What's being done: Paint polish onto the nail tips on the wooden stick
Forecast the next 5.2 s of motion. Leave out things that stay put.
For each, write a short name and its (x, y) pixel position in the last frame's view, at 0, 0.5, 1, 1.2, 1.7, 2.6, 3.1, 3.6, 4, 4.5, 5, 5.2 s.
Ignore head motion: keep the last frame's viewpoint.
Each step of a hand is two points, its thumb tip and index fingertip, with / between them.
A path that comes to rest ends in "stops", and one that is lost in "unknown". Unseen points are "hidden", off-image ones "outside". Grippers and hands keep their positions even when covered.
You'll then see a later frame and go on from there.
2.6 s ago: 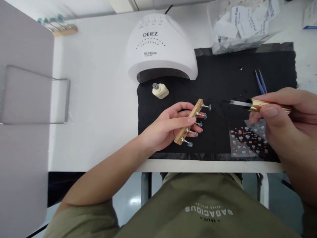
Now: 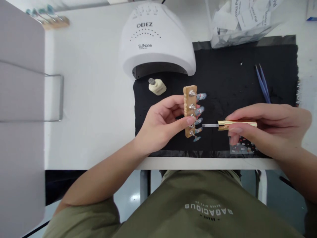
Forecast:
gold polish brush cap: (233, 125) (231, 123) (234, 121) (240, 118) (239, 120) (235, 119) (238, 123) (236, 120) (244, 122) (236, 119) (239, 122) (239, 120)
right hand: (221, 125)/(224, 122) (217, 125)/(221, 123) (222, 121)/(226, 121) (226, 118)/(231, 117) (225, 130)/(232, 109) (224, 121)/(226, 114) (227, 128)/(226, 120) (224, 123)/(225, 115) (227, 127)/(227, 117) (224, 125)/(225, 117) (228, 127)/(226, 120) (228, 125)/(228, 119)

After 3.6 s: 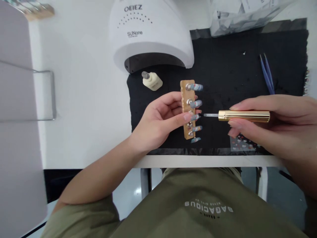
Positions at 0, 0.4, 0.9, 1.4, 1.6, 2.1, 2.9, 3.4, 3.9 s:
gold polish brush cap: (238, 116) (248, 118) (238, 115) (241, 118) (242, 117) (242, 117) (238, 116) (247, 118) (239, 115)
right hand: (225, 120)/(226, 110) (229, 124)/(229, 113) (225, 121)/(226, 113) (229, 124)/(227, 116) (229, 122)/(229, 116) (231, 121)/(229, 113) (224, 122)/(226, 112) (230, 124)/(233, 111) (226, 122)/(228, 112)

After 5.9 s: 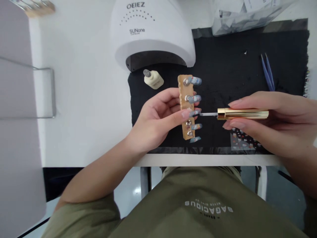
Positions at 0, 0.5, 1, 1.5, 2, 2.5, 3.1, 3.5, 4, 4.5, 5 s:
wooden stick with blue nail tips: (187, 107) (185, 106) (185, 106) (185, 106) (187, 106) (184, 104) (185, 106) (185, 105) (105, 69) (105, 65) (150, 83)
gold polish brush cap: (236, 114) (246, 113) (243, 108) (245, 104) (236, 117) (246, 116) (241, 118) (248, 102) (268, 95) (265, 95) (268, 102)
cream nail polish bottle: (154, 79) (154, 79) (154, 79) (154, 79) (154, 79) (154, 79) (154, 79) (154, 79) (154, 79) (154, 79) (168, 80)
left hand: (196, 111)/(192, 96) (194, 110)/(190, 94) (195, 110)/(190, 95) (195, 110)/(191, 95) (196, 110)/(191, 96) (193, 108)/(188, 94) (195, 109)/(190, 95) (194, 108)/(190, 95) (125, 77)/(112, 48) (116, 71)/(111, 51) (156, 85)/(156, 66)
right hand: (224, 124)/(228, 105) (229, 123)/(237, 100) (230, 119)/(241, 97) (230, 114)/(238, 95) (223, 127)/(226, 109) (229, 124)/(235, 103) (226, 126)/(230, 108) (234, 111)/(242, 92) (252, 101)/(263, 82) (252, 101)/(260, 87) (252, 108)/(264, 92)

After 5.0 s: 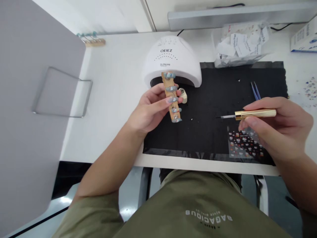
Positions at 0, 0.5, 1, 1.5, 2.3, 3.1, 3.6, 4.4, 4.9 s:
wooden stick with blue nail tips: (171, 97) (175, 94) (192, 114) (183, 108) (184, 111) (188, 117) (189, 118) (183, 117) (181, 114)
gold polish brush cap: (250, 114) (247, 116) (244, 115) (240, 119) (221, 119) (216, 122) (206, 122) (205, 122) (208, 122)
cream nail polish bottle: (183, 96) (186, 97) (201, 121) stops
left hand: (176, 99)/(176, 87) (180, 96)/(179, 84) (195, 114)/(196, 104) (187, 107)/(189, 99) (187, 108)/(190, 103) (191, 114)/(195, 109) (193, 115)/(196, 110) (182, 113)/(184, 111) (171, 110)/(154, 121)
right hand: (241, 118)/(246, 108) (238, 120)/(241, 110) (233, 121)/(239, 105) (231, 128)/(224, 108) (217, 126)/(211, 129) (214, 127)/(209, 128) (206, 125)/(202, 126) (206, 125)/(204, 127) (207, 129)/(201, 123)

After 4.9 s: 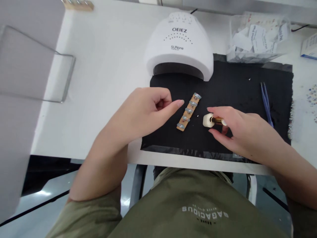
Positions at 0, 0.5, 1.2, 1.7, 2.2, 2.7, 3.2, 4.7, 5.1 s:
gold polish brush cap: (218, 120) (258, 121) (248, 146) (242, 143) (245, 143) (245, 134) (235, 137) (227, 138) (236, 140)
cream nail polish bottle: (209, 120) (221, 126) (219, 148) (217, 145) (220, 142) (219, 139) (217, 137) (218, 135) (223, 133)
left hand: (181, 104)/(161, 115) (215, 146)/(208, 130) (212, 154)/(215, 155) (213, 152)/(213, 154) (217, 152)/(216, 137) (220, 147)/(218, 133) (211, 137)/(210, 137) (208, 137)/(211, 137) (214, 135)/(218, 138)
right hand: (216, 128)/(210, 121) (226, 135)/(238, 118) (243, 144)/(272, 162) (241, 144)/(245, 151) (249, 143)/(243, 143) (236, 139)/(237, 134) (222, 140)/(240, 149) (221, 142)/(228, 146) (229, 142)/(230, 149)

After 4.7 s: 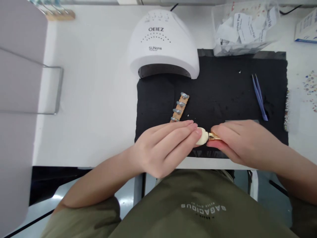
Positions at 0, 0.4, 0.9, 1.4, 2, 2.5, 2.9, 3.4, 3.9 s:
gold polish brush cap: (215, 137) (221, 140) (215, 135) (218, 129) (247, 123) (256, 119) (248, 114) (233, 113) (237, 110)
cream nail polish bottle: (202, 136) (205, 134) (199, 134) (197, 130) (186, 122) (156, 103) (80, 50) (123, 77) (125, 78)
left hand: (194, 138)/(197, 138) (198, 136)/(202, 139) (199, 139)/(198, 131) (197, 135)/(197, 127) (192, 130)/(194, 117) (165, 111)/(153, 91) (76, 43)/(66, 47) (130, 78)/(106, 78) (143, 117)/(127, 109)
right hand: (207, 142)/(218, 145) (211, 144)/(218, 149) (217, 134)/(215, 139) (219, 134)/(219, 136) (229, 125)/(229, 121) (235, 124)/(236, 114) (229, 120)/(229, 111) (222, 115)/(224, 113) (225, 112)/(225, 110)

